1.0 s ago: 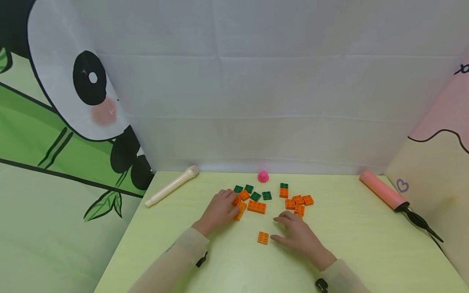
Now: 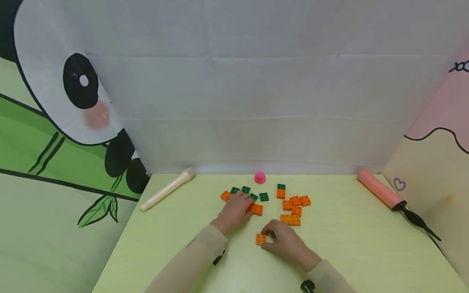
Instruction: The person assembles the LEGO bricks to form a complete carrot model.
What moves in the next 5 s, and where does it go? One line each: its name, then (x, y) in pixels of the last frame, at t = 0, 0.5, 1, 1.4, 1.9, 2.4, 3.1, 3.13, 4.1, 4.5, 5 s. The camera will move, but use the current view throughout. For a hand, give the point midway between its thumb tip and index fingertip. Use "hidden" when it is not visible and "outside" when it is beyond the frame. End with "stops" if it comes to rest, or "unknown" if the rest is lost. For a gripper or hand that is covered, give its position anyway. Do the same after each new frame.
long orange brick: (256, 209) (255, 210) (255, 210) (253, 214) (251, 221) (257, 232) (262, 235) stops
left hand: (247, 207) (247, 207) (247, 208) (246, 212) (243, 221) (249, 232) (254, 235) stops

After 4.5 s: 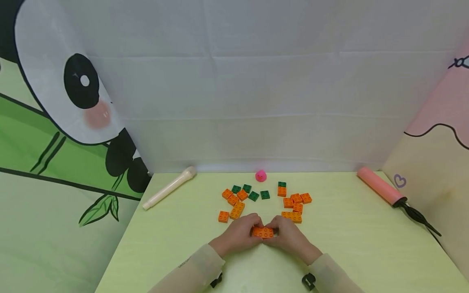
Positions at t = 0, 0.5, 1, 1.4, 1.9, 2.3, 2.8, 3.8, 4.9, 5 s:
long orange brick: (263, 233) (263, 232) (263, 232) (263, 233) (263, 233) (263, 233) (264, 230) (266, 220) stops
long light-orange brick: (292, 216) (292, 216) (292, 216) (292, 216) (292, 216) (290, 216) (289, 217) (286, 214) (277, 216) (277, 216)
left hand: (256, 234) (255, 234) (255, 234) (254, 235) (254, 235) (255, 235) (257, 232) (259, 220) stops
right hand: (255, 235) (256, 235) (255, 235) (257, 235) (271, 221) (280, 217) (281, 217) (274, 215) (264, 217) (265, 217)

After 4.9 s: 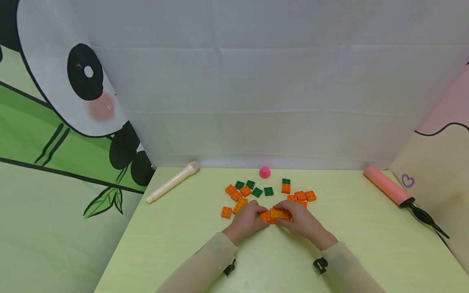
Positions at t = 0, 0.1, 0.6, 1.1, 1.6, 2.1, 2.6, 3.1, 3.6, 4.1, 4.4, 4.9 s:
long light-orange brick: (240, 205) (240, 205) (240, 205) (240, 205) (240, 205) (240, 205) (240, 205) (241, 204) (241, 204) (243, 205) (246, 205) (253, 207)
left hand: (262, 217) (262, 217) (262, 217) (262, 217) (261, 218) (252, 212) (238, 204) (235, 207) (235, 207) (235, 205) (240, 204) (249, 208)

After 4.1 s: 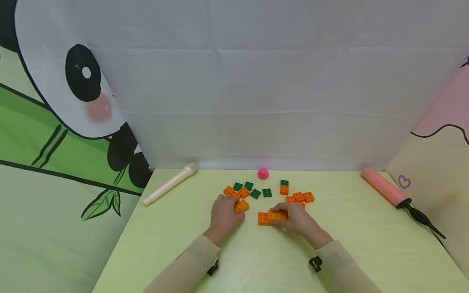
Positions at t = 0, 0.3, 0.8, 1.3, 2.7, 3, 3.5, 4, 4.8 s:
long light-orange brick: (242, 207) (245, 207) (252, 209) (258, 210) stops
left hand: (234, 206) (239, 205) (248, 209) (253, 211) (259, 210) (259, 210) (259, 211) (259, 211) (237, 209)

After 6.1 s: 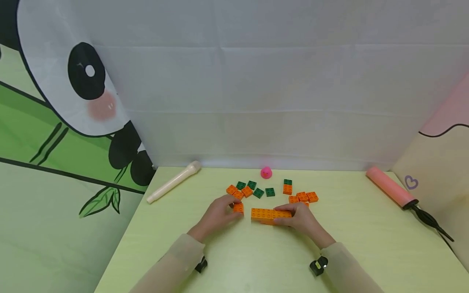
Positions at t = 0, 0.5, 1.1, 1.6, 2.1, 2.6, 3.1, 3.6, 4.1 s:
small square orange brick: (238, 208) (252, 208) (255, 210) stops
left hand: (236, 208) (250, 208) (253, 210) stops

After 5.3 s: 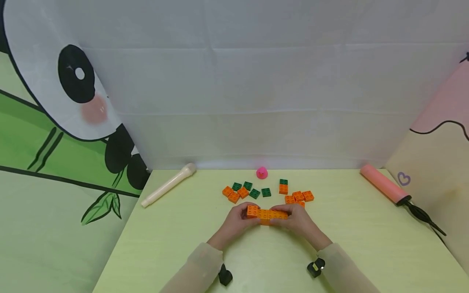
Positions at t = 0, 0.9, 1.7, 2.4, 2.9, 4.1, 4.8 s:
small square orange brick: (308, 195) (308, 195) (308, 196) (312, 198) (307, 197) (284, 212) (284, 211)
right hand: (263, 215) (266, 211) (301, 194) (303, 198) (297, 197) (274, 214) (272, 210)

